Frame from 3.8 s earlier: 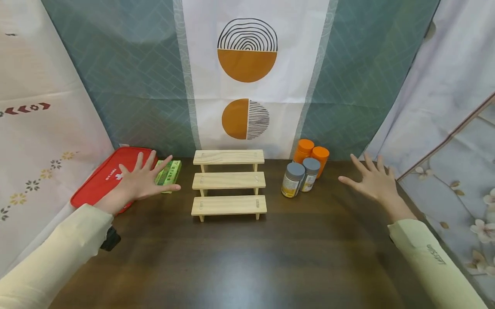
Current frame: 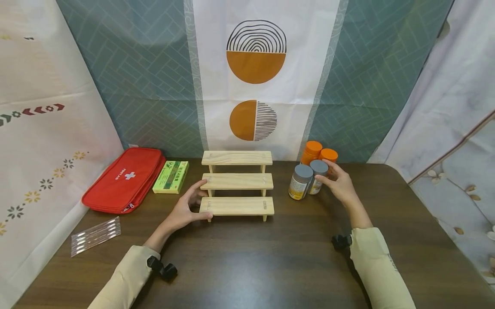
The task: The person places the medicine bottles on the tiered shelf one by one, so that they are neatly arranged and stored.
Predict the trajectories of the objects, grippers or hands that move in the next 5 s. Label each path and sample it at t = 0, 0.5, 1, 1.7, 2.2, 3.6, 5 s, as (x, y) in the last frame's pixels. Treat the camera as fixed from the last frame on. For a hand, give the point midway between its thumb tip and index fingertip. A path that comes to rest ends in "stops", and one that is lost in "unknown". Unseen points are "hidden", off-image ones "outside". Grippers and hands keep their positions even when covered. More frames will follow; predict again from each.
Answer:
gray-capped medicine bottle: (317, 177) (319, 175) (322, 173) (329, 164) (338, 152) (250, 128) (216, 142)
right hand: (319, 167) (322, 165) (326, 163) (335, 155) (344, 141) (251, 113) (213, 128)

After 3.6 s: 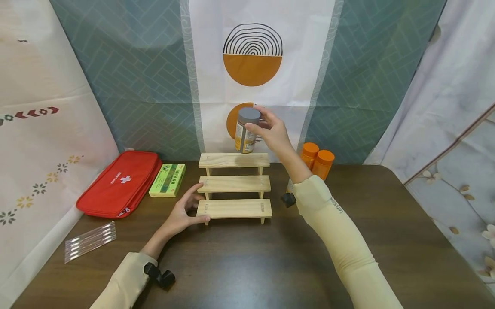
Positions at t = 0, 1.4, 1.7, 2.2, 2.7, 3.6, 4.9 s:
gray-capped medicine bottle: (247, 130) (213, 145) stops
right hand: (248, 116) (210, 130) (210, 130) (212, 132) (226, 138) (246, 158) (296, 157)

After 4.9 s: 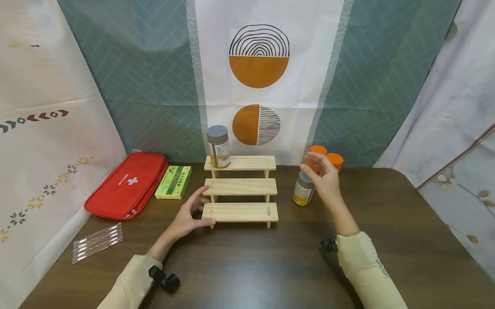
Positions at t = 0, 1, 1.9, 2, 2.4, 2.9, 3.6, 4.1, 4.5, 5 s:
gray-capped medicine bottle: (304, 189) (304, 189) (304, 188) (304, 188) (305, 186) (306, 180) (305, 169) (286, 153) (271, 150) (257, 149)
right hand: (303, 160) (305, 173) (305, 178) (304, 177) (305, 175) (308, 168) (307, 154) (287, 138) (271, 135) (257, 134)

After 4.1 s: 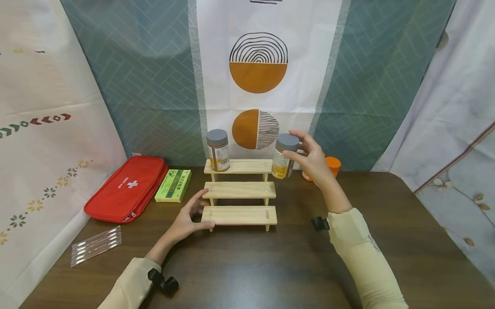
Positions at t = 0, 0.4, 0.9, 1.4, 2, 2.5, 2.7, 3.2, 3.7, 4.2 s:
gray-capped medicine bottle: (285, 156) (270, 153) (256, 152) (253, 151) stops
right hand: (286, 142) (270, 138) (256, 138) (252, 137) (252, 135) (253, 136) (257, 140) (269, 152) (278, 161) (289, 158)

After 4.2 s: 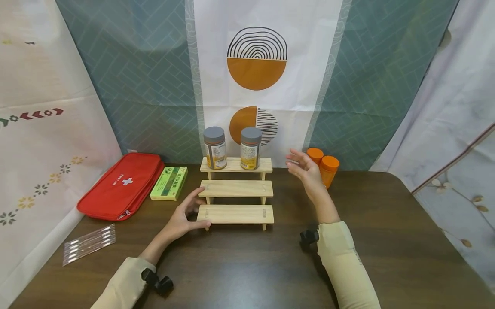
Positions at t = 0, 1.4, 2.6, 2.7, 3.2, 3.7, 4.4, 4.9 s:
orange medicine bottle: (328, 171) (328, 171) (325, 172) (325, 172) (326, 174) (333, 173) (336, 159) (326, 155)
right hand: (288, 157) (344, 158) (330, 164) (330, 164) (331, 164) (337, 161) (341, 146) (329, 142)

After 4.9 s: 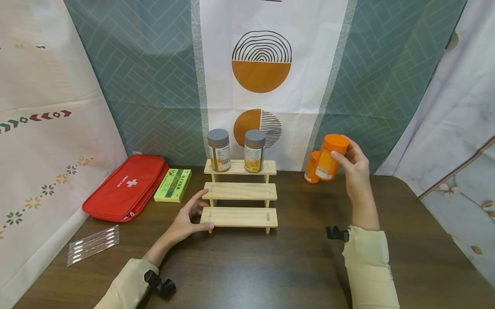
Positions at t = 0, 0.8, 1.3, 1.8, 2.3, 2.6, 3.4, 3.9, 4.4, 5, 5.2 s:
orange medicine bottle: (331, 157) (305, 161) (274, 174) (255, 178) (235, 176) (228, 175) (224, 175) stops
right hand: (334, 145) (306, 147) (277, 158) (257, 160) (235, 160) (228, 160) (223, 162) (222, 163) (222, 164) (226, 160) (229, 157)

